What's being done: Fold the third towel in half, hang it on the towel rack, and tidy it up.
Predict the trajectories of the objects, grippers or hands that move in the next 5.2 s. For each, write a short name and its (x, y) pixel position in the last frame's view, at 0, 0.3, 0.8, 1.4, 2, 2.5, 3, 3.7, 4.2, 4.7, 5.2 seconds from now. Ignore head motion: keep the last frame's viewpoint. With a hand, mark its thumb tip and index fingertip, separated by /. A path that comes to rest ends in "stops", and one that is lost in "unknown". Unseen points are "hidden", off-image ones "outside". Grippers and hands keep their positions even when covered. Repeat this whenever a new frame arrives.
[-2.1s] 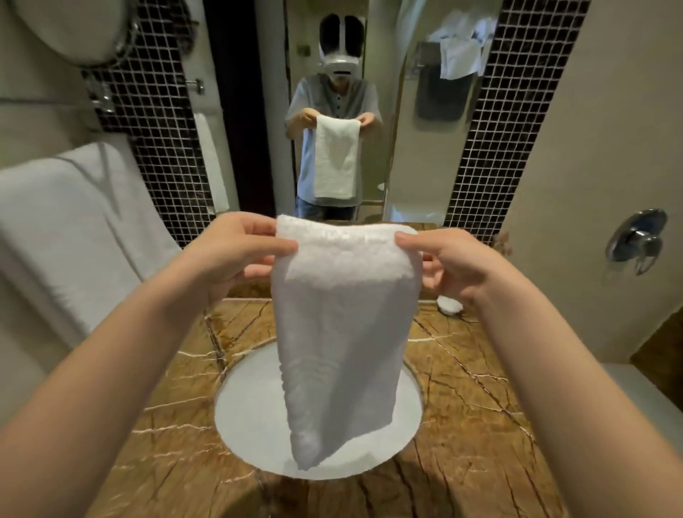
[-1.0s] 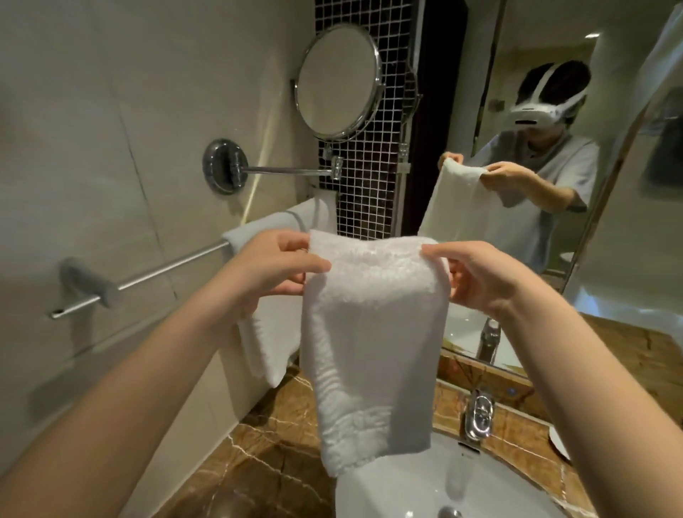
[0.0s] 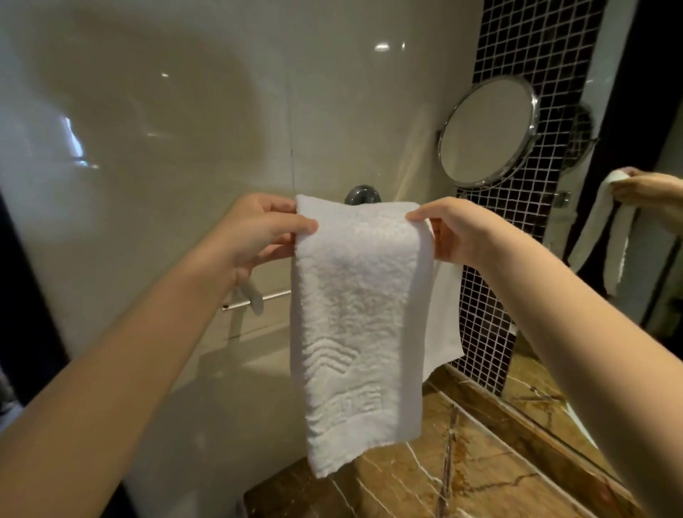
white hand towel: (361, 326) (346, 282) (316, 194) (301, 188) (307, 268) (309, 315) (310, 333) (310, 346) stops
left hand: (316, 229)/(320, 219) (298, 178)/(297, 173) (267, 78)/(263, 75) (250, 69)/(243, 64) (264, 191)/(263, 186) (269, 255)/(263, 249) (270, 275)/(262, 275) (283, 286)/(285, 275) (284, 323)/(285, 312) (287, 320)/(282, 318) (282, 320)/(273, 338)
right hand: (404, 223)/(398, 219) (385, 179)/(392, 177) (357, 93)/(352, 92) (336, 83)/(331, 83) (333, 185)/(328, 187) (330, 244)/(338, 244) (334, 261)/(347, 257) (313, 283)/(308, 272) (337, 297)/(340, 296) (331, 304)/(331, 296) (336, 304)/(337, 311)

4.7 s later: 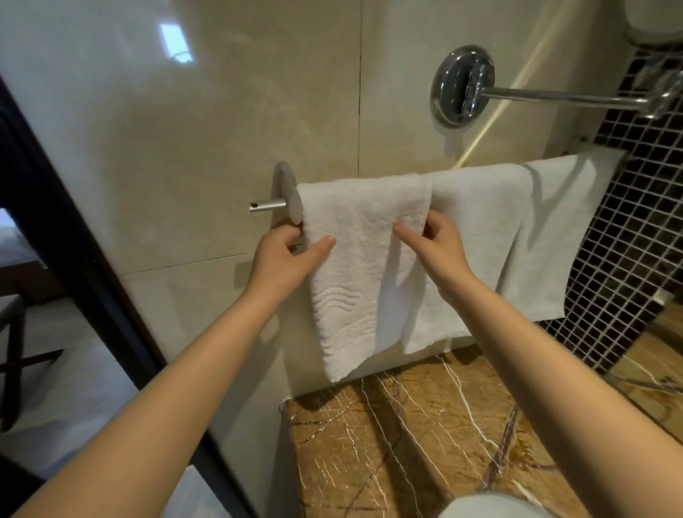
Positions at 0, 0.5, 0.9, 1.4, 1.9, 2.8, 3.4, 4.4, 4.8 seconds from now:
left hand: (333, 238)/(327, 235) (328, 237)/(315, 259) (330, 282)/(320, 298) (327, 288)/(325, 297) (337, 321)/(329, 329) (340, 359)/(334, 361) (342, 379)/(335, 378) (344, 367)/(338, 357) (339, 363)/(340, 353)
right hand: (395, 226)/(396, 216) (402, 227)/(401, 237) (400, 269)/(399, 272) (401, 276)/(399, 276) (402, 306)/(404, 310) (402, 349)/(400, 347) (397, 364)/(398, 364) (398, 364)/(409, 381) (391, 367)/(410, 364)

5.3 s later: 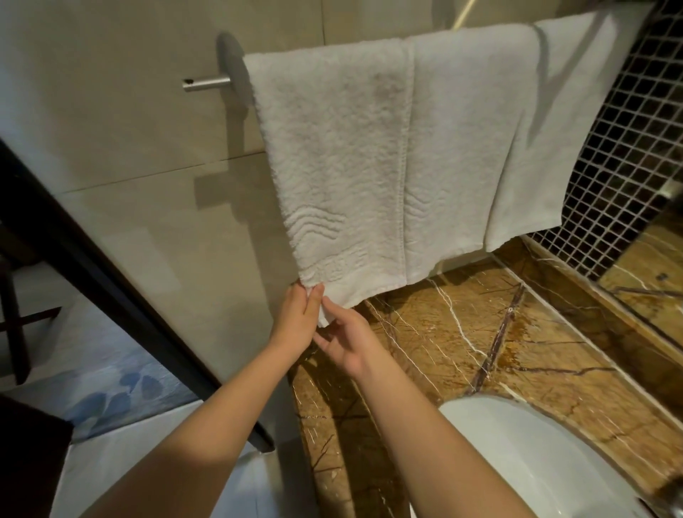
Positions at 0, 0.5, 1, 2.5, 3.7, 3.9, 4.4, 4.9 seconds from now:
white hand towel: (336, 176) (342, 184) (347, 193) (343, 174) (357, 200) stops
left hand: (318, 283)/(317, 282) (303, 246)/(294, 236) (257, 82)/(256, 58) (372, 41)/(374, 20) (421, 48)/(427, 33) (447, 44)/(449, 28) (553, 31)/(566, 5) (552, 27)/(564, 20)
right hand: (316, 300)/(313, 297) (321, 300)/(319, 303) (325, 299)/(320, 307) (402, 287)/(395, 288) (399, 256)/(398, 267) (408, 262)/(406, 263) (501, 239)/(473, 239) (469, 228)/(452, 226)

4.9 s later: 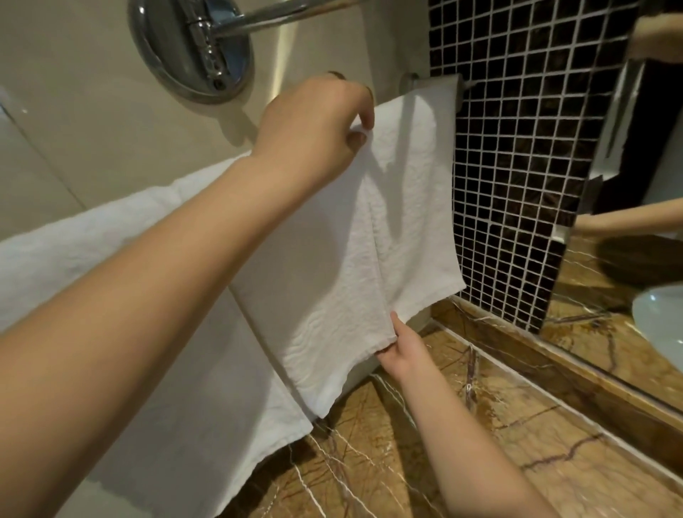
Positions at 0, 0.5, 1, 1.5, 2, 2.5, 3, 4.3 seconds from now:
left hand: (358, 122)/(370, 112) (349, 123)/(365, 109) (347, 130)/(365, 110) (306, 153)/(309, 140) (289, 182)/(301, 170) (164, 220)/(170, 215) (23, 281)/(26, 263) outside
right hand: (387, 314)/(371, 315) (395, 321)/(390, 319) (402, 323)/(407, 322) (370, 152)/(346, 115) (363, 158)/(341, 126) (275, 179)/(251, 153) (167, 230)/(120, 188) (374, 162)/(351, 115)

